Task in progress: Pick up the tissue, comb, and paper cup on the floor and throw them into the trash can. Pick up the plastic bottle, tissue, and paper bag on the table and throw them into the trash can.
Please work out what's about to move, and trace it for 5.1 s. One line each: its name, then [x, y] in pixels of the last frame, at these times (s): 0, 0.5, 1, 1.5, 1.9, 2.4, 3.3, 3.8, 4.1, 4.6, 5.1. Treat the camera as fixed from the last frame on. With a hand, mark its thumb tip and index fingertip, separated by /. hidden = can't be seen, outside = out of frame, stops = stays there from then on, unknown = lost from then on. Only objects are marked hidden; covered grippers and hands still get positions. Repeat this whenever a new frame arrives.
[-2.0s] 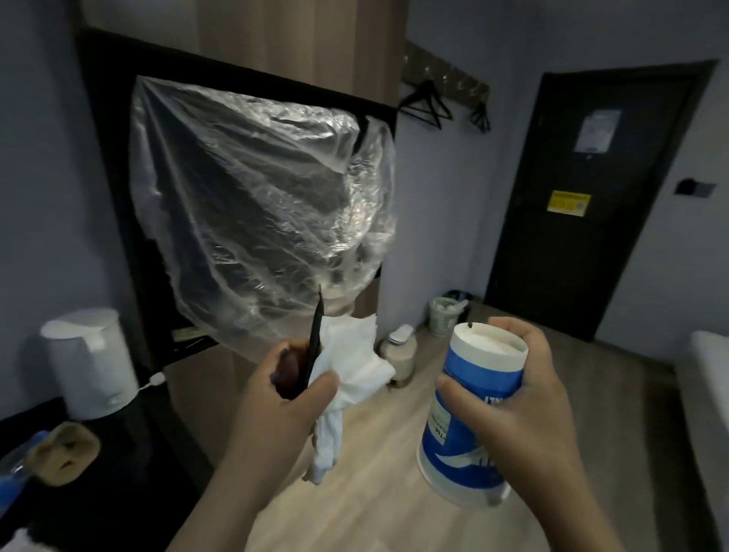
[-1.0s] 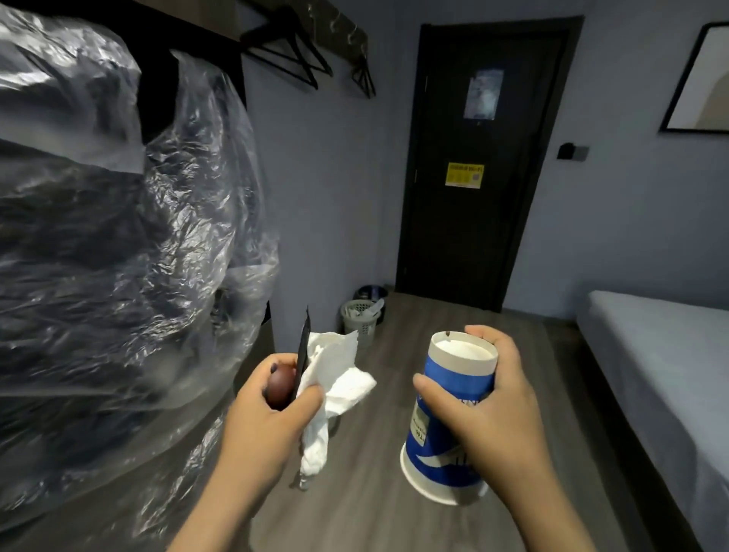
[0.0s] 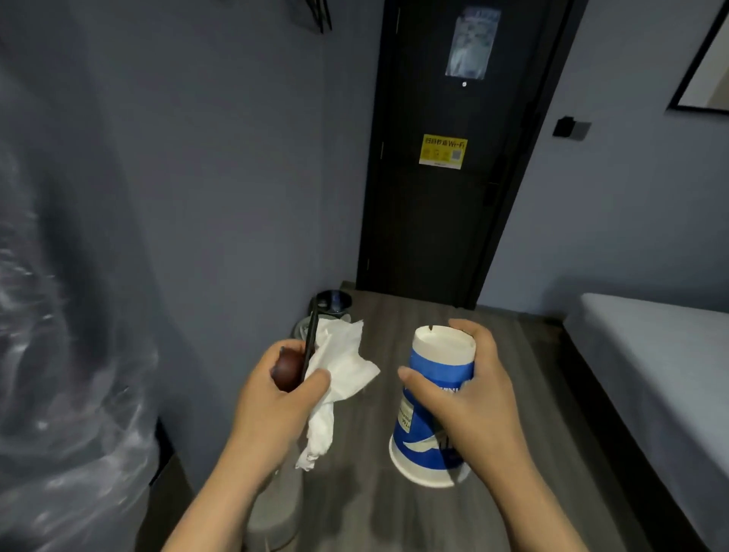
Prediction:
white tissue with black comb packet: [335, 366] [358, 264] [347, 236] [340, 215] [335, 222] [322, 283] [323, 321] [323, 321] [323, 321] [323, 321] hidden
blue and white paper cup: [433, 404] [424, 264] [395, 224] [378, 207] [367, 210] [353, 258] [331, 313] [313, 324] [313, 324] [313, 324] hidden
left hand: [321, 376]/[321, 361] [363, 255]/[359, 249] [346, 225]/[345, 219] [341, 205]/[340, 200] [337, 211]/[336, 207] [324, 272]/[320, 272] [316, 318]/[313, 321] [312, 310]/[307, 311] [313, 278]/[309, 278] [312, 194]/[303, 191] [319, 143]/[306, 134]
right hand: [403, 376]/[448, 329] [406, 254]/[431, 231] [386, 215]/[398, 206] [370, 198]/[379, 195] [361, 204]/[366, 197] [348, 249]/[351, 244] [328, 302]/[330, 298] [328, 300]/[328, 299] [332, 273]/[328, 271] [325, 188]/[315, 182] [321, 132]/[310, 122]

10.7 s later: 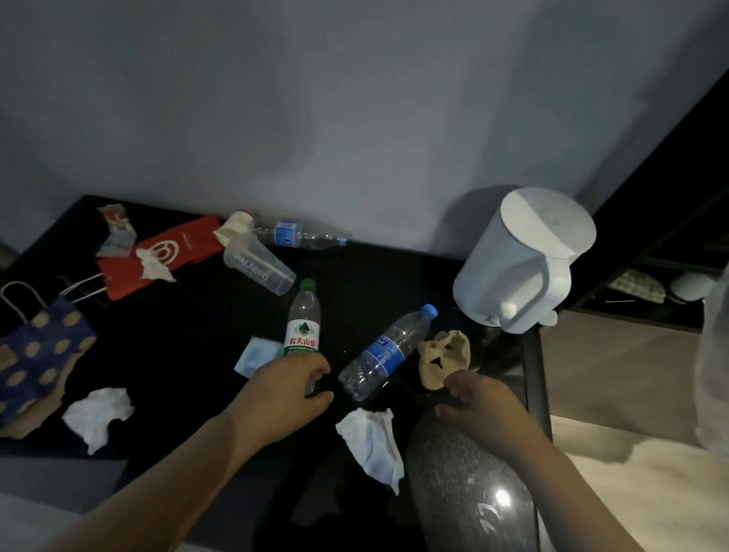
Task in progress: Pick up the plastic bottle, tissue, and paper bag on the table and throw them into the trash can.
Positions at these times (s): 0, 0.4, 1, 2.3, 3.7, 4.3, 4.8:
green-label plastic bottle: [303, 335] [303, 335] [303, 335] [306, 346] [233, 396] [168, 411] [185, 402]
crumpled white tissue: [372, 445] [372, 445] [372, 445] [372, 445] [325, 434] [248, 375] [269, 413]
small light blue packet: [257, 357] [257, 357] [257, 357] [257, 357] [257, 357] [252, 350] [270, 389]
brown cardboard cup holder: [444, 357] [444, 357] [444, 357] [435, 374] [442, 388] stops
left hand: [337, 391]/[334, 365] [342, 375]/[338, 348] [318, 362]/[310, 328] [316, 379]/[315, 349] [235, 410]/[223, 366] [162, 416]/[149, 382] [179, 414]/[167, 370]
right hand: [435, 409]/[441, 380] [442, 397]/[448, 375] [440, 371]/[466, 332] [413, 385]/[441, 345] [333, 423]/[334, 396] [237, 387]/[261, 326] [268, 411]/[282, 373]

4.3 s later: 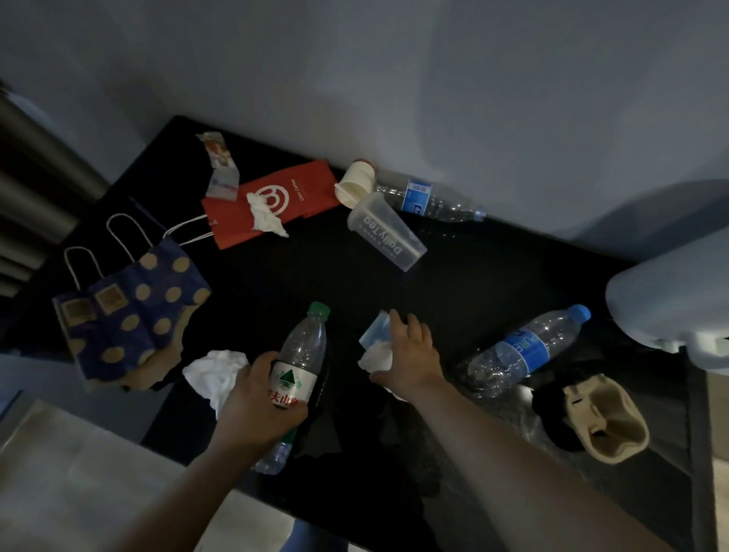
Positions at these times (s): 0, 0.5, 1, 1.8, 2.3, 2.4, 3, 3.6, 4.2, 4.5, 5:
green-label plastic bottle: [293, 386] [314, 383] [420, 381] [536, 376] [594, 334] [664, 321] hidden hidden hidden hidden hidden
crumpled white tissue: [378, 362] [398, 407] [524, 427] [602, 410] outside outside hidden hidden hidden hidden hidden
small light blue packet: [377, 331] [397, 379] [526, 420] [640, 394] outside outside hidden hidden hidden hidden hidden
brown cardboard cup holder: [605, 418] [605, 418] [605, 418] [572, 400] [682, 387] outside hidden hidden hidden hidden hidden
left hand: [307, 404]/[285, 358] [325, 404]/[306, 349] [423, 406]/[409, 343] [530, 401]/[515, 332] [585, 365]/[581, 283] [644, 353]/[652, 267] unknown
right hand: [368, 374]/[393, 308] [400, 406]/[414, 365] [508, 423]/[529, 413] [571, 423]/[639, 382] [678, 422]/outside outside unknown

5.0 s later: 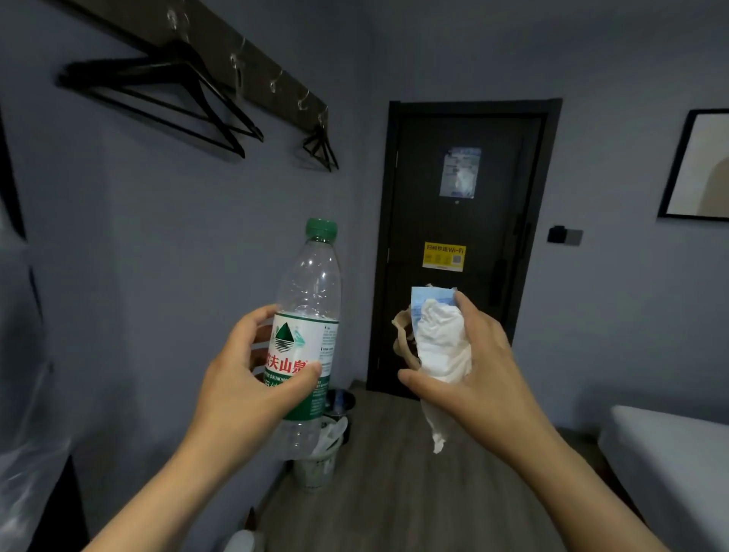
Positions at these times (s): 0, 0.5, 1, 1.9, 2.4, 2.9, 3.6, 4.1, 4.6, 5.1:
green-label plastic bottle: [302, 343] [312, 273] [339, 262] [319, 311] [313, 366] [309, 389] [326, 374] [327, 363] stops
crumpled white tissue: [442, 343] [381, 282] [381, 270] [344, 326] [336, 384] [319, 408] hidden hidden hidden hidden
small light blue packet: [431, 297] [376, 260] [377, 256] [341, 322] [332, 380] [314, 406] hidden hidden hidden hidden
brown cardboard cup holder: [404, 337] [361, 276] [370, 265] [337, 317] [330, 372] hidden hidden hidden [323, 365] hidden
left hand: [320, 370]/[287, 310] [317, 287]/[303, 261] [342, 274]/[333, 254] [321, 328]/[312, 318] [316, 385]/[304, 379] [313, 410]/[299, 405] [328, 388]/[319, 386] [333, 378]/[328, 380] [330, 356]/[326, 357] [324, 281]/[323, 275]
right hand: [404, 375]/[459, 283] [362, 296]/[392, 256] [370, 277]/[385, 254] [339, 331]/[346, 322] [333, 387]/[334, 381] [317, 412]/[319, 403] [349, 395]/[349, 393] [355, 388]/[356, 387] [349, 363]/[349, 360] [341, 282]/[340, 274]

